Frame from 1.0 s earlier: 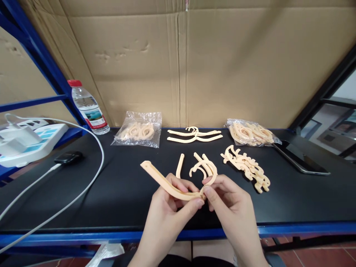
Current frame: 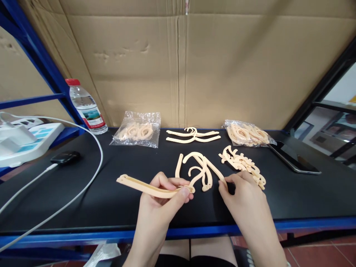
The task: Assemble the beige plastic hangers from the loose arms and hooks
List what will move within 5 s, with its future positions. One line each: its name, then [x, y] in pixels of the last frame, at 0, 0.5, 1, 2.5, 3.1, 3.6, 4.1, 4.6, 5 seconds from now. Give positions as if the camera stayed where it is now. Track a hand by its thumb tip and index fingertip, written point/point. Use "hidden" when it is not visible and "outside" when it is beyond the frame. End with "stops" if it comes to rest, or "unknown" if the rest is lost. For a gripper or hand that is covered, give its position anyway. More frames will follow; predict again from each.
beige plastic hanger arm: [153, 191] [153, 191] [161, 184] [168, 183] [161, 184] [161, 187] [162, 185] [182, 167] [180, 143]
beige plastic hanger hook: [201, 165] [201, 164] [215, 170] [210, 175] [204, 171] [194, 169] [196, 166] [211, 139] [197, 127]
beige plastic hanger arm: [217, 172] [231, 157] [237, 172] [216, 164] [219, 170] [224, 172] [228, 188] [236, 161] [212, 141]
left hand: [191, 187]/[173, 195] [191, 188]/[172, 195] [194, 188]/[174, 190] [200, 193]/[177, 188] [200, 190]/[174, 190] [198, 191]/[174, 190] [196, 190]/[173, 181] [173, 165]/[161, 162] [170, 143]/[172, 143]
right hand: [224, 181]/[226, 190] [237, 170]/[240, 166] [206, 186]/[205, 181] [204, 187]/[201, 187] [203, 188]/[200, 190] [204, 188]/[203, 187] [233, 179]/[235, 160] [247, 158]/[246, 153] [222, 139]/[223, 137]

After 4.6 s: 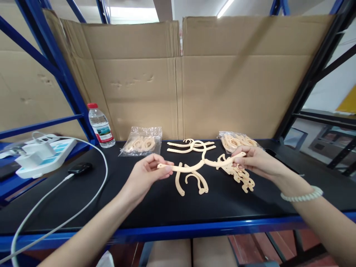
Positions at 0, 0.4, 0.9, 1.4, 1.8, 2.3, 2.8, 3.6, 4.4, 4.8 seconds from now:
beige plastic hanger arm: [181, 169] [180, 152] stops
beige plastic hanger hook: [202, 147] [193, 138] [191, 142] stops
beige plastic hanger arm: [222, 163] [207, 149] stops
beige plastic hanger hook: [196, 178] [196, 178] [196, 178] [196, 178] [196, 178] [196, 178] [195, 171] [196, 168] [196, 168] [196, 164]
left hand: [173, 168]/[164, 167] [171, 152]/[173, 152] [174, 155]/[176, 149] [177, 154]/[177, 148] [175, 164]/[178, 160] [181, 184]/[183, 178] [183, 183]/[187, 180] [179, 181]/[184, 177] [182, 180]/[187, 176] [183, 175]/[186, 179]
right hand: [232, 161]/[233, 158] [215, 148]/[216, 145] [206, 149]/[205, 146] [208, 145]/[208, 142] [221, 144]/[222, 146] [204, 191]/[197, 181] [198, 184]/[194, 178] [201, 175]/[200, 177] [199, 177]/[194, 176] [201, 174]/[194, 173]

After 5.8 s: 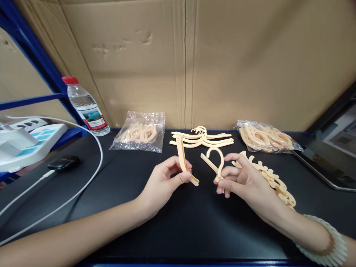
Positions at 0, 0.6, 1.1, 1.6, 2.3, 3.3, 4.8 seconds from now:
beige plastic hanger arm: [182, 161] [178, 170] [179, 177] [179, 182] [181, 181] [171, 173] [173, 178]
beige plastic hanger hook: [220, 158] [224, 173] [224, 172] [222, 172] [225, 171] [213, 159] [216, 161]
beige plastic hanger arm: [213, 166] [213, 166] [213, 166] [213, 166] [213, 166] [213, 166] [225, 165]
left hand: [194, 173]/[190, 171] [204, 184]/[192, 176] [206, 190]/[200, 185] [209, 195]/[202, 190] [212, 196]/[200, 191] [200, 180]/[184, 181] [209, 190]/[204, 186]
right hand: [216, 179]/[224, 159] [212, 183]/[213, 185] [210, 189]/[212, 189] [209, 192]/[211, 193] [208, 198]/[212, 192] [225, 167]/[220, 165] [215, 183]/[208, 179]

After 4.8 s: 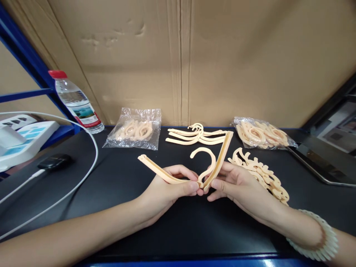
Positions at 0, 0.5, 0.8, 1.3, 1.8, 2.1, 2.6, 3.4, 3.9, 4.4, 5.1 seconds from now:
beige plastic hanger arm: [166, 177] [169, 179] [170, 176] [170, 179] [168, 177] [168, 176] [168, 176] [166, 175] [160, 163] [177, 157] [186, 146]
beige plastic hanger hook: [210, 159] [213, 163] [211, 165] [212, 170] [211, 166] [211, 164] [210, 163] [213, 164] [207, 156] [216, 142] [210, 137]
beige plastic hanger arm: [220, 162] [222, 163] [223, 165] [225, 167] [228, 168] [228, 167] [228, 165] [226, 178] [216, 179] [221, 158] [220, 147]
left hand: [203, 187]/[198, 184] [203, 194]/[197, 190] [205, 198]/[199, 194] [205, 203]/[196, 197] [205, 195]/[196, 195] [205, 194]/[195, 193] [204, 191]/[194, 190] [198, 183]/[190, 182] [182, 165]/[178, 169] [166, 152]/[170, 151] [186, 176]/[187, 165]
right hand: [209, 181]/[203, 176] [209, 183]/[206, 179] [208, 188]/[206, 185] [210, 188]/[211, 184] [209, 185]/[210, 182] [207, 186]/[210, 183] [206, 186]/[210, 182] [207, 184]/[210, 185] [216, 183]/[223, 181] [235, 154]/[230, 155] [237, 142]/[231, 143]

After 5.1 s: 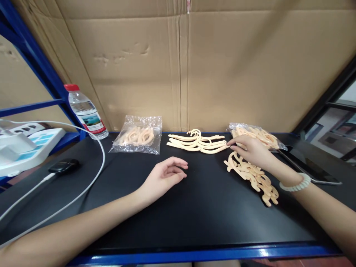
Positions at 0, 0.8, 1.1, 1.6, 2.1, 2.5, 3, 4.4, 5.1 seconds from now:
left hand: [186, 176]/[186, 167] [186, 181]/[191, 179] [186, 182]/[192, 180] [186, 182]/[192, 181] [185, 182]/[191, 180] [186, 181]/[191, 180] [184, 180]/[190, 182] [180, 170]/[184, 160] [180, 171]/[184, 163]
right hand: [232, 146]/[227, 147] [242, 150]/[242, 152] [239, 154]/[241, 159] [238, 156]/[245, 162] [237, 156]/[244, 162] [236, 156]/[242, 160] [233, 154]/[235, 158] [228, 161]/[233, 160] [227, 158]/[232, 161]

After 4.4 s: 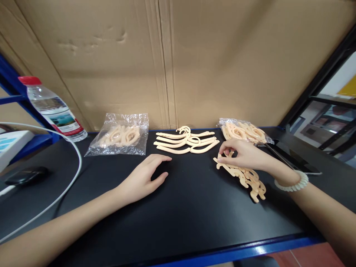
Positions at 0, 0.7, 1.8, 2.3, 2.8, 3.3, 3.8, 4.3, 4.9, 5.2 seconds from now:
beige plastic hanger arm: [173, 151] [173, 151] [168, 152] [169, 150] [161, 148] [161, 143] [159, 160] [150, 162] [149, 157] [154, 160]
beige plastic hanger hook: [196, 139] [196, 139] [196, 144] [195, 148] [190, 144] [200, 136] [199, 145] [187, 137] [183, 133] [188, 145]
beige plastic hanger arm: [206, 149] [206, 149] [206, 154] [203, 164] [198, 156] [206, 154] [210, 163] [205, 161] [202, 161] [207, 155]
small beige plastic clip piece: [221, 156] [221, 156] [222, 154] [223, 153] [214, 156] [215, 152] [221, 154] [215, 159] [217, 158] [223, 150]
left hand: [166, 172]/[171, 161] [166, 173]/[171, 164] [191, 158]/[194, 149] [185, 166]/[191, 161] [182, 164]/[185, 156] [182, 166]/[191, 153] [194, 165]/[196, 161] [186, 157]/[188, 157] [182, 153]/[183, 150] [188, 162]/[187, 157]
right hand: [216, 159]/[222, 157] [216, 156]/[221, 159] [222, 139]/[226, 146] [223, 136]/[227, 144] [219, 156]/[212, 145] [222, 139]/[217, 146] [226, 142]/[220, 150] [219, 149]/[215, 155] [217, 155]/[223, 157] [219, 150]/[221, 148]

